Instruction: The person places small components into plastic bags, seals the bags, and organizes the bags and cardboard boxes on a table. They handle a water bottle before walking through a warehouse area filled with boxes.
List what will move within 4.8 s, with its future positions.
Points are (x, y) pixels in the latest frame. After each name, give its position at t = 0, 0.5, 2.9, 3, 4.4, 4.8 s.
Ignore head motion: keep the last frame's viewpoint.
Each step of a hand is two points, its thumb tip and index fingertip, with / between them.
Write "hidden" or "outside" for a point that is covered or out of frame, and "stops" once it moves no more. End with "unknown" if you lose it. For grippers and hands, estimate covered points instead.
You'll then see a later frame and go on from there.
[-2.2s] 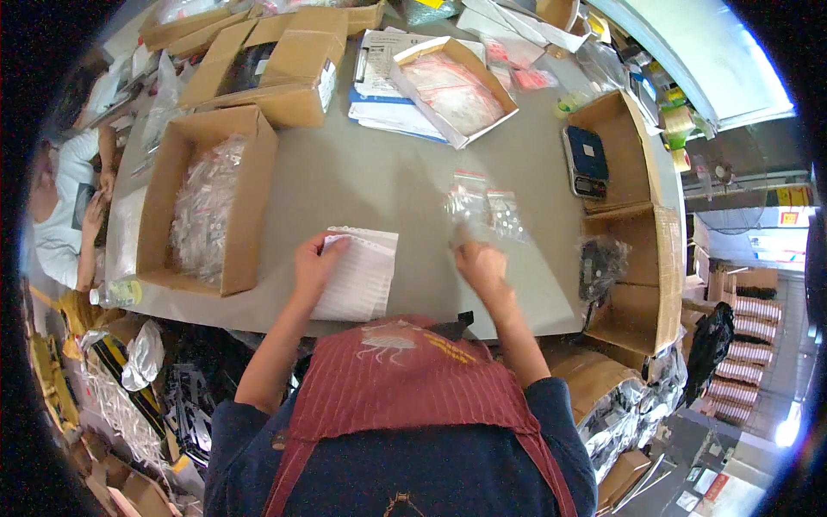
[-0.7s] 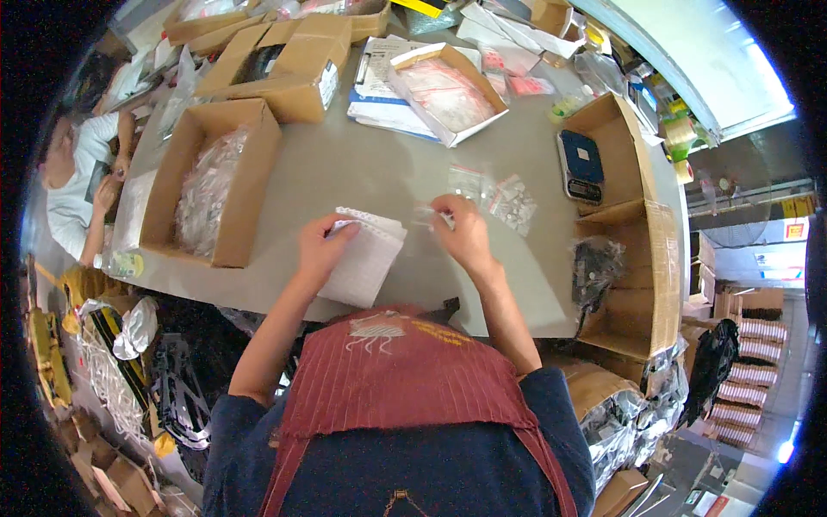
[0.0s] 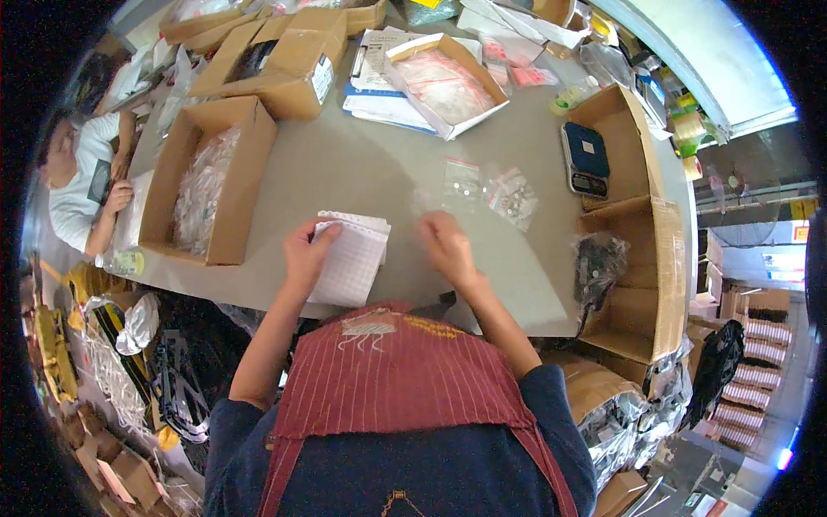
stack of white sticker sheets: (349, 260) (363, 255) (358, 258) (365, 255) (397, 251) (384, 246)
small zip bag of round parts: (428, 211) (493, 231) (493, 231) (493, 231) (500, 230) (504, 223)
left hand: (337, 227)/(336, 223) (352, 230)/(351, 223) (348, 222)/(346, 220) (354, 218)/(354, 216) (383, 213)/(388, 209) (368, 210)/(370, 206)
right hand: (418, 236)/(424, 223) (414, 227)/(420, 218) (519, 232)/(518, 237) (522, 229)/(521, 237) (515, 230)/(514, 233) (512, 228)/(519, 229)

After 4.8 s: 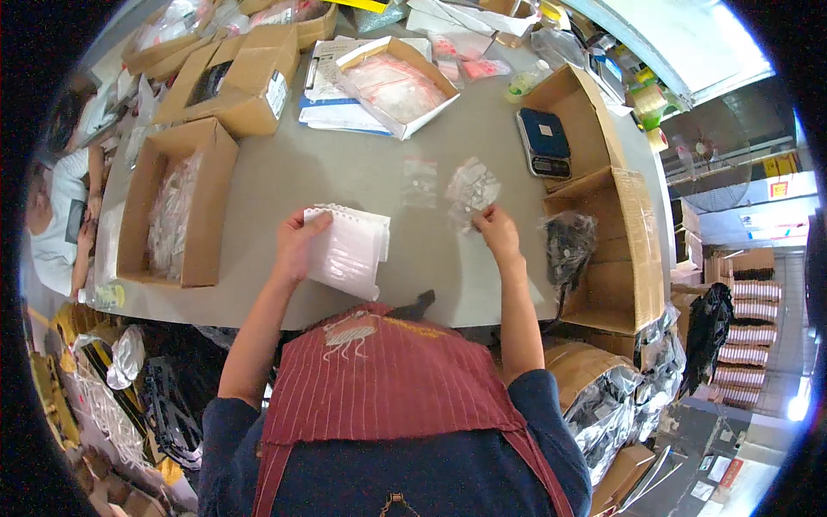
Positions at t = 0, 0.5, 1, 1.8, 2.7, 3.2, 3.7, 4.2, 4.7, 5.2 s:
stack of white sticker sheets: (346, 251) (316, 260) (316, 277) stops
small zip bag of round parts: (464, 213) (364, 200) (334, 242) (363, 233) stops
small zip bag of round parts: hidden hidden hidden hidden hidden (456, 186) (422, 214) (424, 209) (385, 211) (378, 213)
left hand: (326, 217)/(328, 214) (299, 232)/(300, 230) (307, 246)/(305, 241) stops
right hand: (474, 218)/(482, 218) (388, 201)/(393, 196) (339, 244)/(337, 239) (377, 245)/(383, 241) (445, 172)/(454, 169) (441, 185)/(455, 187) (433, 223)/(442, 225) (431, 216)/(422, 197) (390, 200)/(396, 204) (351, 234)/(353, 224)

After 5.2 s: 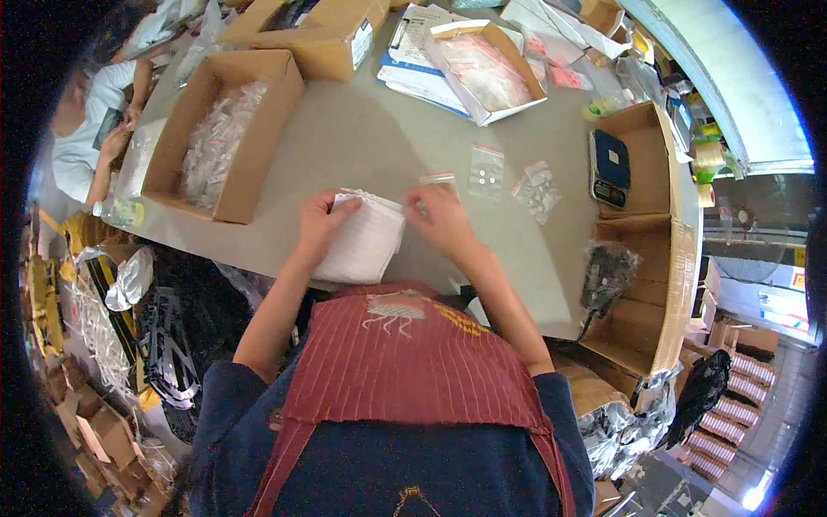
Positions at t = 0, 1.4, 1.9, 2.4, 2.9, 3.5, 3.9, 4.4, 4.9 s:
stack of white sticker sheets: (362, 239) (345, 181) (345, 151) stops
small zip bag of round parts: (426, 213) (426, 213) (426, 213) (443, 226) (430, 211) (431, 203) (432, 204) (459, 193) (459, 193)
small zip bag of round parts: (438, 189) (438, 189) (438, 189) (451, 214) (433, 236) (439, 234) (446, 227) (524, 216) (491, 209)
left hand: (357, 204)/(357, 203) (332, 153)/(328, 141) (325, 138)/(320, 94) (434, 214)/(431, 181) (434, 219)/(434, 192) (436, 219)/(434, 192) (434, 219)/(434, 192) (401, 210)/(401, 190) (438, 201)/(439, 170)
right hand: (412, 206)/(416, 196) (457, 204)/(467, 196) (466, 210)/(473, 202) (468, 222)/(468, 218) (455, 227)/(459, 217) (453, 227)/(455, 219) (452, 226)/(449, 221) (535, 213)/(532, 208) (502, 201)/(500, 192)

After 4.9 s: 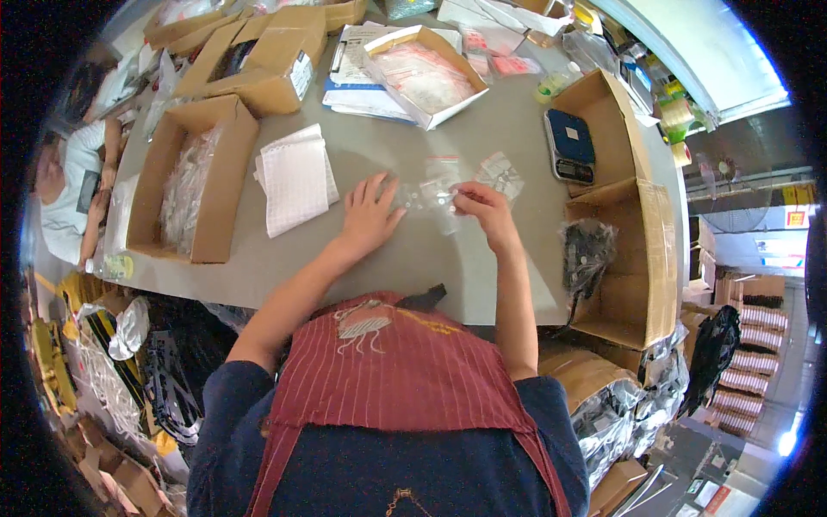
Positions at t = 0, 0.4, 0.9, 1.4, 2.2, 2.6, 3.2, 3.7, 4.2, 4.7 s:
stack of white sticker sheets: (296, 180) (296, 180) (296, 180) (296, 180) (296, 180) (296, 180) (296, 180) (313, 176) (337, 209) (368, 221)
small zip bag of round parts: (421, 196) (409, 203) (407, 210) (410, 216) (314, 47) (403, 29) hidden hidden hidden hidden
small zip bag of round parts: (451, 209) (410, 198) (407, 204) (411, 213) (314, 47) (403, 29) hidden hidden hidden hidden
small zip bag with red seal: (443, 173) (411, 191) (408, 199) (411, 209) (314, 47) (403, 30) hidden hidden hidden hidden
bunch of small filled zip bags: (500, 177) (500, 177) (496, 178) (415, 211) (313, 46) (403, 28) hidden hidden hidden hidden
left hand: (399, 211)/(394, 181) (405, 223)/(392, 179) (411, 240)/(398, 178) (417, 245)/(410, 187) (313, 59)/(309, 46) (393, 42)/(394, 30) (338, 97)/(325, 72) (299, 192)/(281, 176) (317, 237)/(318, 204) (327, 221)/(323, 199)
right hand: (460, 200)/(458, 191) (435, 220)/(439, 195) (515, 196)/(521, 180) (452, 206)/(460, 187) (460, 201)/(457, 197) (458, 203)/(453, 200) (460, 200)/(455, 194) (359, 179)/(356, 179) (369, 179)/(363, 185) (397, 180)/(396, 175)

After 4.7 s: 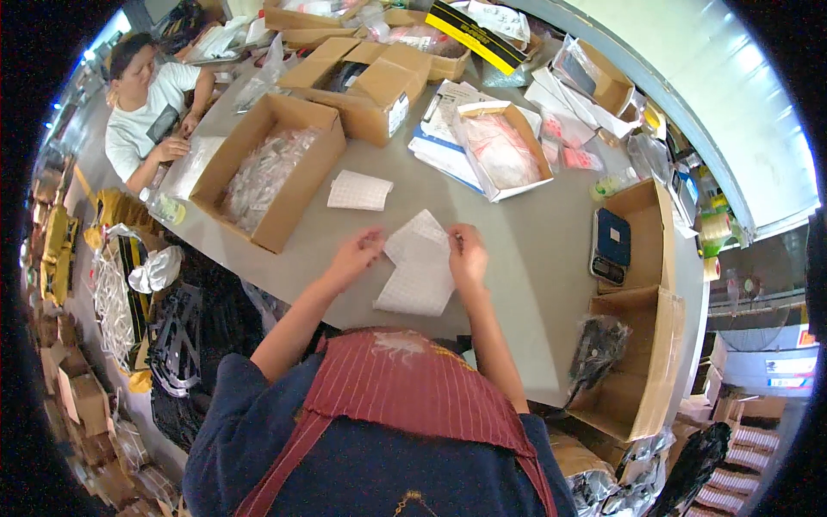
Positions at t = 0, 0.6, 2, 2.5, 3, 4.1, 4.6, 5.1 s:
stack of white sticker sheets: (419, 265) (432, 270) (436, 269) (410, 220) stops
single white sticker sheet: (359, 191) (390, 194) (364, 262) (354, 207) (348, 202) stops
left hand: (384, 253)/(385, 232) (375, 204)/(359, 182) (371, 286)/(379, 258) (360, 204)/(356, 180) (361, 90)/(363, 78) (415, 47)/(417, 47) (409, 70)/(422, 51) (428, 61)/(439, 60)
right hand: (455, 238)/(455, 233) (468, 251)/(472, 237) (436, 308)/(443, 277) (406, 253)/(427, 225) (486, 234)/(489, 227) (502, 247)/(508, 240) stops

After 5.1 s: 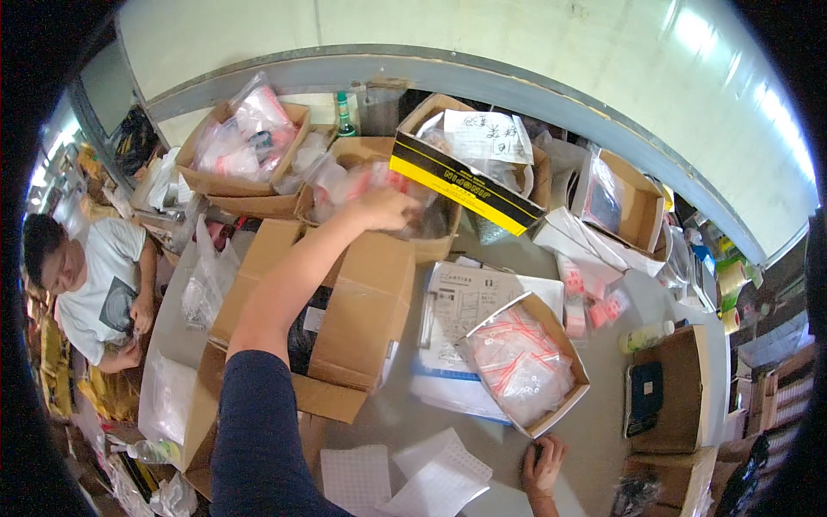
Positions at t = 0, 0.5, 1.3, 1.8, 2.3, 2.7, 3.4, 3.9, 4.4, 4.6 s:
large clear bag of zip bags with label: (368, 194) (360, 193) (369, 193) (383, 192) (374, 199) (396, 201) (360, 191) (373, 198) (363, 192) (382, 189)
left hand: (401, 220)/(414, 213) (392, 227)/(401, 220) (406, 205)/(419, 199) (375, 196)/(370, 167) (347, 175)/(348, 183) (360, 187)/(362, 180) (304, 155)/(333, 147) (345, 177)/(322, 152) (371, 208)/(381, 177) (379, 197)/(387, 177)

